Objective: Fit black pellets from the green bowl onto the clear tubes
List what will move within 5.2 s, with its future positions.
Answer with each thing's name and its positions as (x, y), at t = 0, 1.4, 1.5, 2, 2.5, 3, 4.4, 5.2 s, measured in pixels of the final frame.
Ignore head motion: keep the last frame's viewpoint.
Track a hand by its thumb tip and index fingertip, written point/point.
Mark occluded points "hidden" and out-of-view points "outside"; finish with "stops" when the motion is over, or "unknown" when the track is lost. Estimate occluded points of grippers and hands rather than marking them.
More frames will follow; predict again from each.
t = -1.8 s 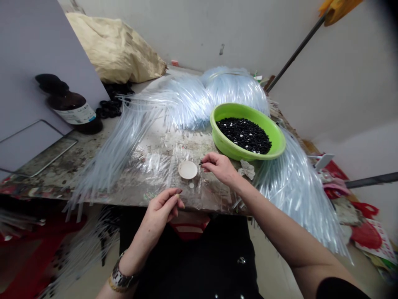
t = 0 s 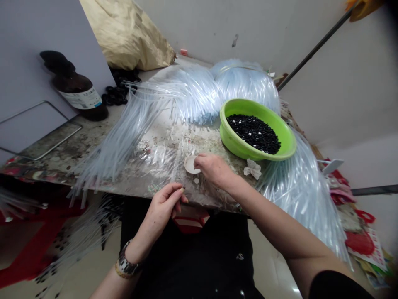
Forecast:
small black pellet: hidden (197, 172) (198, 173) (195, 183) (196, 186) (196, 189) (199, 191) (199, 196)
clear plastic tube: hidden hidden hidden (190, 188) (191, 190) (191, 193) (139, 217) (140, 218)
left hand: (184, 190)/(184, 188) (187, 190)/(187, 191) (187, 190)/(187, 191) (189, 193)/(191, 196) (190, 194)/(192, 196) (191, 196)/(193, 199) (195, 197)/(197, 201) (194, 198)/(193, 211)
right hand: (197, 166)/(196, 168) (200, 170)/(199, 174) (200, 173)/(199, 176) (199, 182)/(199, 185) unknown

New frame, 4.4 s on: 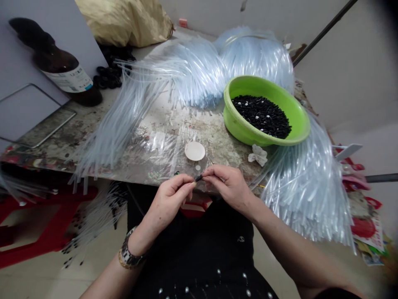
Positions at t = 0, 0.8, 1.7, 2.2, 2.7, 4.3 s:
small black pellet: (199, 178) (199, 183) (200, 184) (185, 151) (221, 125) hidden
clear plastic tube: (137, 203) (137, 205) (138, 206) (179, 189) (209, 175) hidden
left hand: (195, 184)/(197, 188) (194, 185)/(193, 198) (197, 185)/(196, 196) (189, 162)/(185, 159) (200, 152)/(194, 145) (210, 185)/(202, 180)
right hand: (206, 177)/(202, 181) (206, 181)/(206, 190) (209, 184)/(206, 191) (192, 193)/(186, 188) (202, 205)/(196, 201) (317, 114)/(315, 116)

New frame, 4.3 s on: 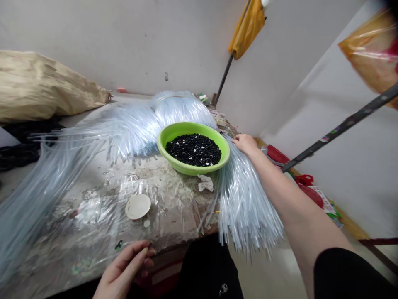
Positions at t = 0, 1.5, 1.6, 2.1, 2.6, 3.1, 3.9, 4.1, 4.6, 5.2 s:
small black pellet: hidden hidden (194, 155) (202, 170) (206, 205) (210, 220) (166, 292) outside outside (141, 260)
clear plastic tube: hidden hidden hidden hidden hidden (30, 177) hidden outside outside outside
left hand: (151, 251)/(149, 243) (35, 211)/(39, 215) (42, 205)/(44, 209) (49, 196)/(45, 198) (62, 192)/(54, 191) (49, 182)/(42, 184) unknown
right hand: (232, 141)/(233, 141) (195, 154)/(197, 155) (193, 155)/(196, 155) (203, 170)/(206, 168) (206, 210)/(207, 205) (213, 224)/(213, 216) (161, 298)/(170, 289) outside outside outside

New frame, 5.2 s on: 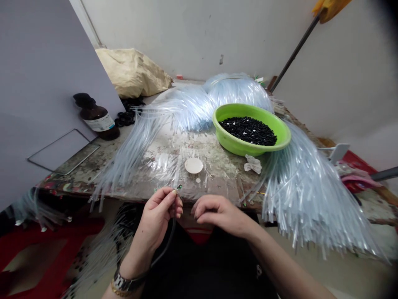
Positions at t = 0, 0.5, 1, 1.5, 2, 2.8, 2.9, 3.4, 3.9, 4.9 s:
small black pellet: (202, 191) (208, 166) (204, 163) (200, 164) (198, 163) (193, 161) (194, 159) (195, 171) (197, 191) (196, 199)
left hand: (178, 194)/(176, 196) (186, 200)/(183, 204) (187, 201)/(186, 206) (189, 203)/(187, 208) (189, 204)/(187, 209) (188, 202)/(186, 206) (187, 202)/(185, 206) (185, 198)/(186, 203) (191, 203)/(194, 207) (192, 207)/(195, 208)
right hand: (197, 222)/(198, 224) (210, 167)/(209, 166) (207, 164)/(204, 166) (202, 162)/(200, 166) (198, 167)/(198, 170) (197, 159)/(193, 164) (197, 158)/(193, 162) (198, 170)/(196, 174) (200, 192)/(199, 195) (201, 198)/(200, 202)

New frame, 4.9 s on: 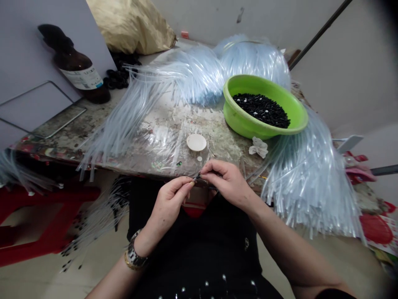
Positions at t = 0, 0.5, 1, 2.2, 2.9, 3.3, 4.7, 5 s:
small black pellet: (198, 176) (198, 182) (198, 183) (201, 186) (203, 188) (201, 182) hidden hidden
left hand: (193, 184)/(196, 185) (193, 186)/(197, 187) (194, 187)/(198, 191) (196, 189)/(201, 191) (198, 190)/(202, 195) (198, 185)/(200, 187) (200, 187)/(200, 188) (201, 188)/(200, 188)
right hand: (203, 176)/(203, 180) (204, 180)/(205, 185) (203, 181)/(202, 187) (208, 185)/(207, 192) (211, 188)/(209, 196) (224, 176)/(217, 172) (259, 147)/(259, 145) (264, 148)/(259, 144)

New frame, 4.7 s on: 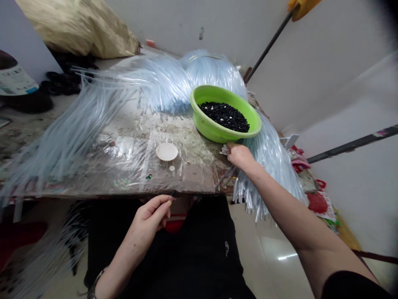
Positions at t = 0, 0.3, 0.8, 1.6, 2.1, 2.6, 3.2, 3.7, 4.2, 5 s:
small black pellet: hidden hidden hidden (173, 178) (180, 155) (216, 125) (323, 58) hidden hidden hidden
clear plastic tube: hidden hidden hidden (169, 194) (170, 232) (209, 195) (341, 126) hidden hidden hidden
left hand: (173, 201)/(173, 201) (174, 202)/(174, 202) (176, 204)/(175, 203) (174, 192)/(174, 189) (190, 173)/(185, 167) (220, 150)/(218, 145) (197, 192)/(192, 188) unknown
right hand: (228, 151)/(228, 150) (232, 152)/(228, 149) (229, 151)/(229, 151) (227, 163)/(218, 159) (221, 183)/(211, 181) (191, 229)/(184, 223) (337, 120)/(327, 115) (273, 110)/(270, 111) (274, 116)/(270, 113) (225, 149)/(222, 151)

